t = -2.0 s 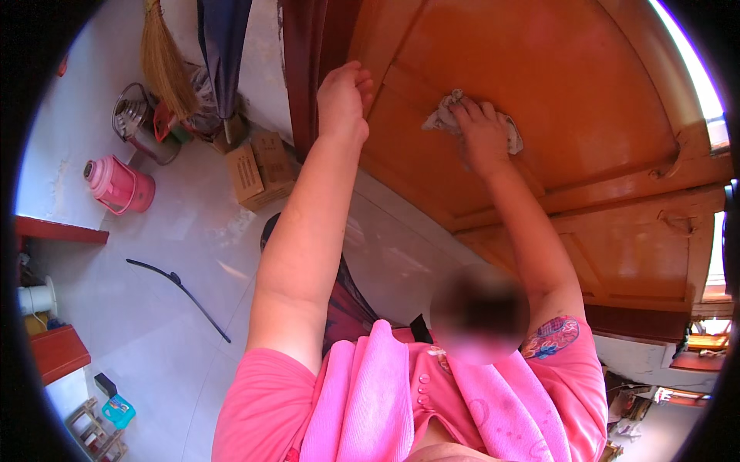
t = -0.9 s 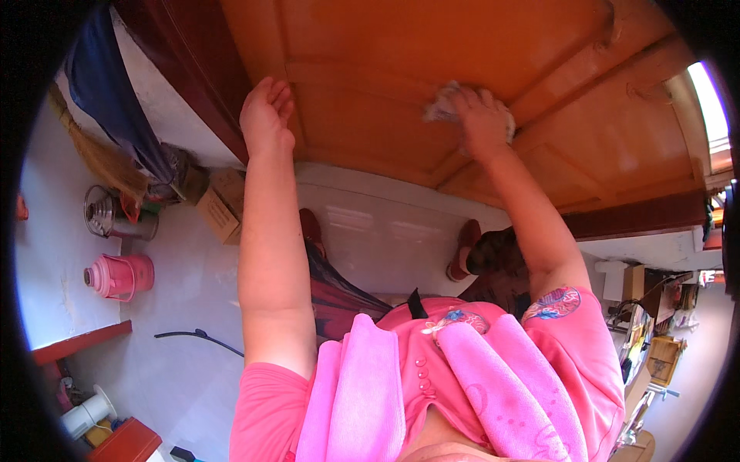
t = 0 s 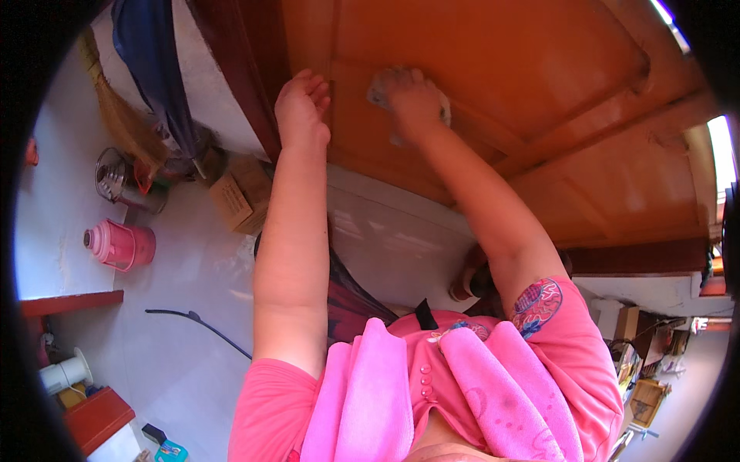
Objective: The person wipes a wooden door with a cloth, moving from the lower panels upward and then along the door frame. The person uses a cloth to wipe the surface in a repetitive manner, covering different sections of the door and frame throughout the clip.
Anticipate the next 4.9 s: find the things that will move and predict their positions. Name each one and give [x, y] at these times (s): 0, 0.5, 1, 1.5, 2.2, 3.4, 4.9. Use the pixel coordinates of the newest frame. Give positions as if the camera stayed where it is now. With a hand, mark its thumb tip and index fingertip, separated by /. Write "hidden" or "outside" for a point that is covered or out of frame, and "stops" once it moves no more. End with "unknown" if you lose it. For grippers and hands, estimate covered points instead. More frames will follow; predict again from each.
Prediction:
grey-white cleaning cloth: [402, 97] [361, 85] [380, 96] [354, 91] [351, 88] [354, 94] [486, 150]
right hand: [404, 110]/[391, 81] [353, 92]/[341, 68] [391, 97]/[378, 69] [365, 89]/[358, 62] [354, 85]/[342, 69] [359, 87]/[350, 61] [499, 151]/[495, 122]

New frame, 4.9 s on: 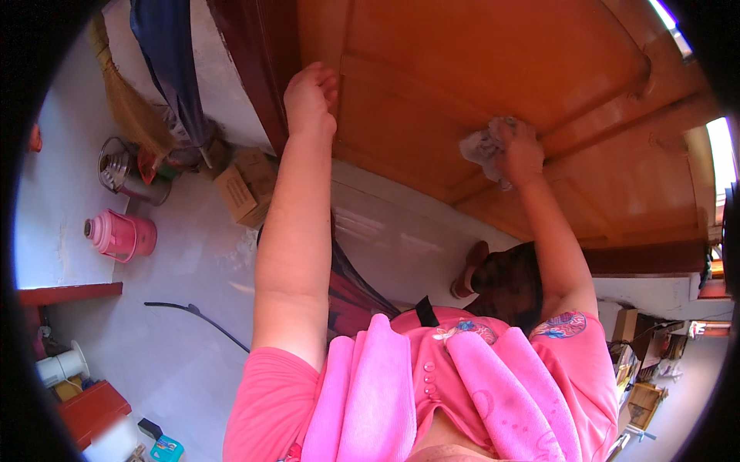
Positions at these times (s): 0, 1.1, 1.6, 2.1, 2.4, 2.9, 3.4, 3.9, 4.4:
grey-white cleaning cloth: [490, 148] [382, 83] [475, 138] [483, 141] [403, 105] [402, 108] [503, 160] [379, 98] [397, 119]
left hand: [314, 68]/[318, 64] [325, 59]/[328, 57] [339, 63]/[343, 61] [322, 64]/[322, 63] [324, 60]/[326, 58] [319, 58]/[323, 56] [312, 67]/[317, 65] [320, 63]/[325, 60] [364, 69]/[361, 66]
right hand: [504, 149]/[500, 121] [360, 88]/[349, 62] [485, 141]/[472, 117] [484, 140]/[473, 118] [394, 106]/[376, 86] [408, 107]/[390, 92] [511, 159]/[501, 140] [376, 97]/[360, 81] [409, 114]/[401, 89]

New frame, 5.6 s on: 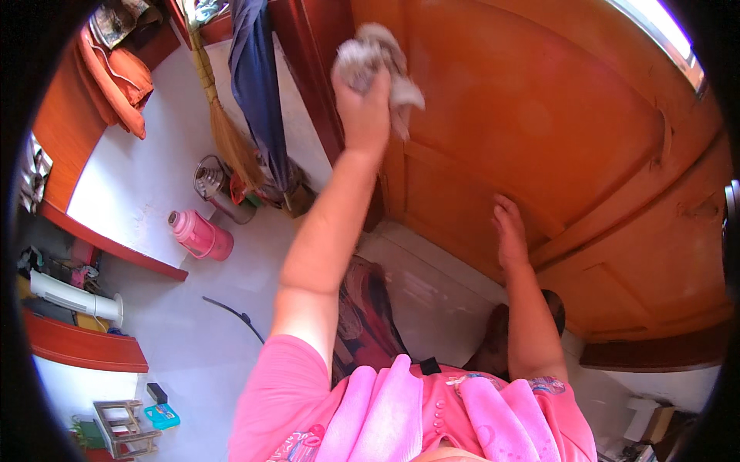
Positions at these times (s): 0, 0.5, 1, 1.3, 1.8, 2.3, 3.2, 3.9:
grey-white cleaning cloth: [379, 72] [379, 71] [386, 176] [395, 198] [413, 224] [470, 260] [418, 231] [492, 278]
left hand: [384, 71]/[355, 52] [387, 57]/[354, 42] [393, 180]/[374, 169] [401, 198]/[384, 192] [420, 229]/[410, 227] [481, 266]/[475, 260] [430, 242]/[423, 234] [501, 288]/[498, 281]
right hand: [499, 209]/[497, 197] [515, 237]/[513, 214] [517, 253]/[510, 229] [514, 255]/[509, 232] [512, 253]/[509, 233] [514, 258]/[511, 236] [537, 255]/[536, 234] [536, 254]/[535, 236]

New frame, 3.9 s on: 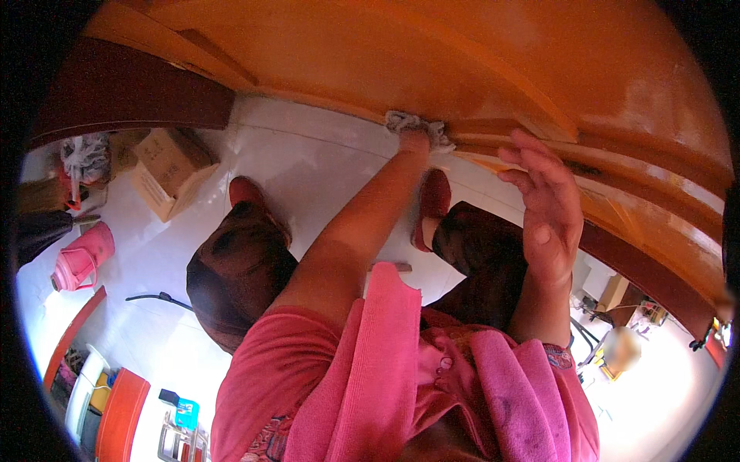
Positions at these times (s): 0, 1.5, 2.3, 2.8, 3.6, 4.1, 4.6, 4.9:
grey-white cleaning cloth: [419, 128] [442, 125] [468, 113] [444, 119] [418, 79] [291, 47] [458, 107] [355, 58]
left hand: [433, 142]/[426, 130] [453, 119]/[462, 118] [469, 112]/[472, 104] [441, 106]/[454, 101] [386, 46]/[408, 44] [282, 31]/[297, 19] [455, 102]/[453, 101] [354, 53]/[347, 49]
right hand: [541, 231]/[527, 149] [607, 224]/[596, 201] [618, 206]/[614, 190] [616, 192]/[607, 176] [624, 170]/[608, 152] [623, 166]/[606, 146] [618, 159]/[599, 139] [615, 153]/[594, 133]

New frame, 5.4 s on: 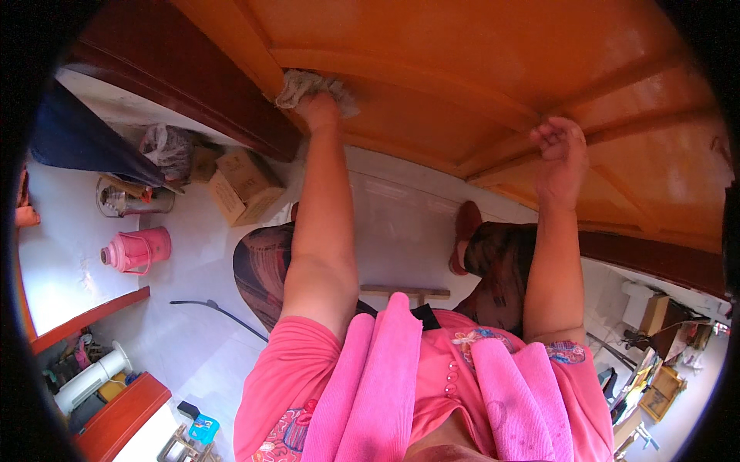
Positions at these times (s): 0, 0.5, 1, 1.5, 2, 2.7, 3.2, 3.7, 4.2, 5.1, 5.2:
grey-white cleaning cloth: [314, 91] [330, 121] [358, 111] [368, 104] [339, 137] [417, 105] [385, 140] [390, 142] [439, 118] [420, 158] [435, 152]
left hand: [315, 107]/[312, 95] [340, 128]/[337, 129] [366, 103]/[355, 97] [370, 101]/[363, 97] [354, 143]/[346, 136] [412, 98]/[419, 92] [392, 136]/[390, 134] [396, 133]/[389, 131] [442, 113]/[443, 109] [425, 149]/[425, 149] [433, 139]/[440, 138]
right hand: [572, 129]/[555, 120] [575, 135]/[553, 126] [567, 131]/[547, 123] [566, 133]/[548, 124] [570, 136]/[546, 127] [554, 130]/[538, 124] [553, 131]/[532, 125] [559, 133]/[539, 124] [557, 133]/[540, 126] [568, 142]/[547, 133] [570, 143]/[549, 132]

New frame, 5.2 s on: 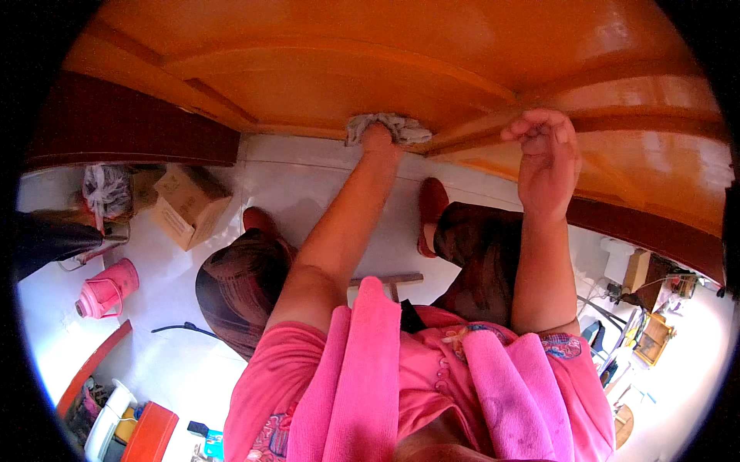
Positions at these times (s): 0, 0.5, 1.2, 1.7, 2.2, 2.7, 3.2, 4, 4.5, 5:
grey-white cleaning cloth: [387, 128] [424, 116] [384, 141] [429, 124] [434, 127] [379, 138] [398, 121] [425, 88] [252, 69] [346, 79]
left hand: [383, 115]/[392, 111] [413, 102]/[425, 91] [387, 135]/[386, 135] [429, 109]/[441, 101] [428, 110]/[440, 103] [380, 136]/[379, 137] [392, 105]/[405, 100] [417, 66]/[429, 63] [244, 53]/[244, 53] [338, 52]/[338, 55]
right hand: [558, 127]/[529, 112] [566, 128]/[538, 116] [564, 130]/[531, 116] [560, 124]/[533, 114] [555, 123]/[525, 112] [548, 118]/[518, 108] [543, 114]/[518, 107] [558, 95]/[535, 87] [559, 92]/[535, 82] [546, 88]/[518, 80]

